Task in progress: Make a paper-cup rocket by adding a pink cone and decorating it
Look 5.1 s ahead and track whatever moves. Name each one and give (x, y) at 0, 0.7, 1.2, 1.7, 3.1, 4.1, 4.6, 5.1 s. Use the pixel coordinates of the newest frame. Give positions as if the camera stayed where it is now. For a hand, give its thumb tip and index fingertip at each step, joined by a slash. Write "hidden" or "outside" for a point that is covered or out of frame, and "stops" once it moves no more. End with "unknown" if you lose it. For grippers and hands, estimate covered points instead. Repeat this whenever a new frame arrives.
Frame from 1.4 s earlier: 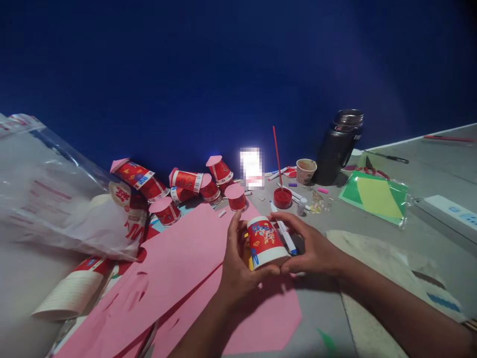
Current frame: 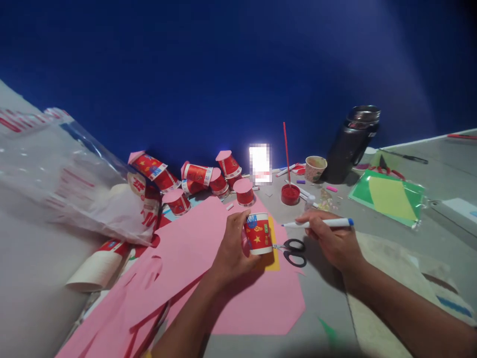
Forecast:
red printed paper cup: (258, 234) (264, 235) (261, 233) (264, 236) (265, 237) (265, 238) (268, 240) (268, 240)
white marker with blue end: (320, 224) (311, 237) (309, 240) (308, 244) (307, 247) (309, 249) (309, 243) (308, 242)
left hand: (258, 249)/(253, 211) (268, 252)/(254, 212) (267, 252)/(254, 212) (270, 255)/(259, 215) (276, 257)/(260, 217) (275, 256)/(261, 217) (275, 260)/(263, 218) (275, 260)/(264, 219)
right hand: (305, 216)/(298, 223) (293, 235)/(294, 241) (291, 240)/(290, 242) (290, 246)/(289, 242) (289, 245)/(288, 249) (293, 247)/(291, 254) (293, 243)/(292, 248) (293, 241)/(291, 246)

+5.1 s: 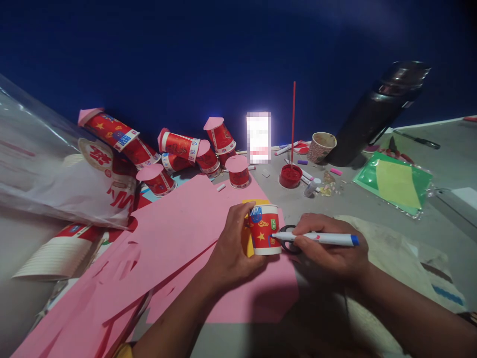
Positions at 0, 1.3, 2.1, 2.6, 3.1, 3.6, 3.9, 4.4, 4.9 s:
white marker with blue end: (316, 238) (324, 235) (326, 243) (326, 244) (327, 243) (317, 250) (320, 249) (326, 244) (328, 242)
right hand: (297, 235)/(295, 241) (304, 230)/(304, 238) (305, 238)/(306, 248) (305, 239)/(306, 249) (305, 239)/(305, 248) (296, 245)/(294, 254) (300, 243)/(298, 253) (304, 238)/(306, 250) (307, 237)/(308, 247)

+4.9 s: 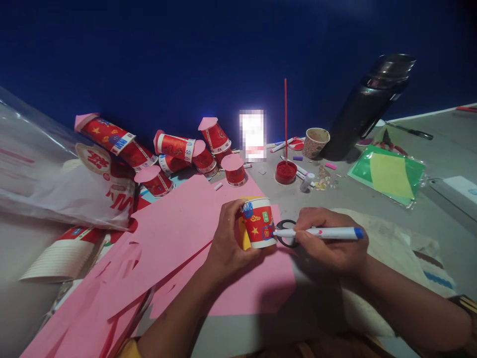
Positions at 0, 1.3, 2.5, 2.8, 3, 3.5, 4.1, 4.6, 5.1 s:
white marker with blue end: (317, 233) (316, 233) (314, 231) (314, 236) (314, 236) (315, 231) (315, 233) (322, 224) (298, 210)
right hand: (298, 229)/(299, 238) (296, 228)/(298, 240) (295, 229)/(296, 237) (295, 232)/(297, 242) (294, 233)/(296, 243) (296, 228)/(295, 237) (296, 230)/(295, 238) (300, 220)/(299, 228) (279, 221)/(279, 197)

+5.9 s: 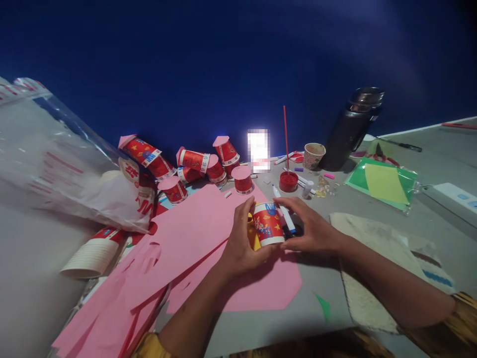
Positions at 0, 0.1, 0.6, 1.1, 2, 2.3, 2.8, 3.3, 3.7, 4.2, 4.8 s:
white marker with blue end: (285, 212) (285, 210) (307, 227) (303, 228) (303, 231) (302, 232) (303, 232) (300, 231) (301, 233) stops
left hand: (275, 245)/(256, 199) (276, 244)/(255, 200) (268, 242)/(262, 206) (267, 244)/(261, 208) (265, 249)/(263, 209) (267, 248)/(263, 210) stops
right hand: (277, 244)/(271, 201) (279, 243)/(272, 200) (292, 229)/(283, 222) (286, 229)/(285, 231) (284, 231)/(284, 236) (283, 232)/(283, 237) (285, 231)/(283, 237) (284, 231)/(283, 237) (285, 233)/(284, 239) (285, 234)/(284, 243) (285, 235)/(284, 244)

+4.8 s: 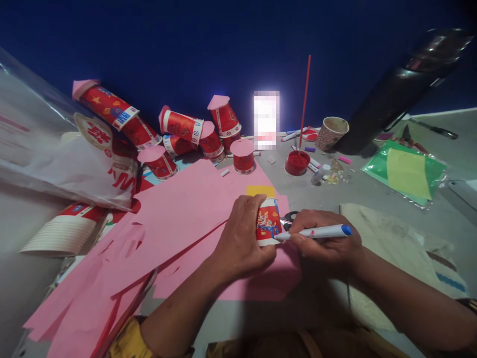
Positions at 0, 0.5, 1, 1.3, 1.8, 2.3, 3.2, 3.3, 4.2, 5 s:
white marker with blue end: (313, 233) (316, 232) (323, 227) (316, 231) (317, 230) (318, 230) (328, 221) (326, 221) (325, 222) (327, 225)
right hand: (294, 230)/(291, 240) (296, 229)/(294, 240) (301, 226)/(301, 234) (297, 229)/(296, 238) (297, 229)/(295, 238) (299, 227)/(298, 236) (304, 220)/(304, 228) (305, 219)/(303, 226) (302, 220)/(302, 228) (304, 224)/(303, 231)

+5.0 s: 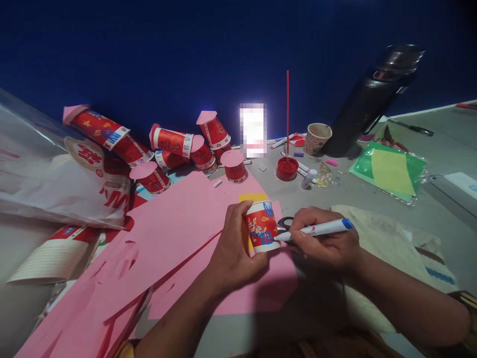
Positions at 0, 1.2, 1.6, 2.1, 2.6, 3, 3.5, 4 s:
red printed paper cup: (262, 227) (263, 230) (263, 229) (264, 230) (263, 229) (263, 228) (259, 222) (250, 209)
white marker with blue end: (313, 231) (311, 235) (310, 233) (309, 234) (310, 236) (320, 222) (296, 205) (287, 206)
left hand: (262, 249)/(257, 206) (262, 249)/(259, 207) (263, 249)/(259, 208) (263, 250)/(260, 209) (262, 251)/(259, 208) (266, 248)/(258, 207) (266, 245)/(250, 202) (249, 224)/(238, 191)
right hand: (292, 231)/(292, 239) (289, 233)/(290, 242) (289, 231)/(289, 240) (289, 233)/(288, 241) (289, 235)/(289, 243) (295, 222)/(289, 221) (285, 207)/(279, 193) (280, 209)/(271, 196)

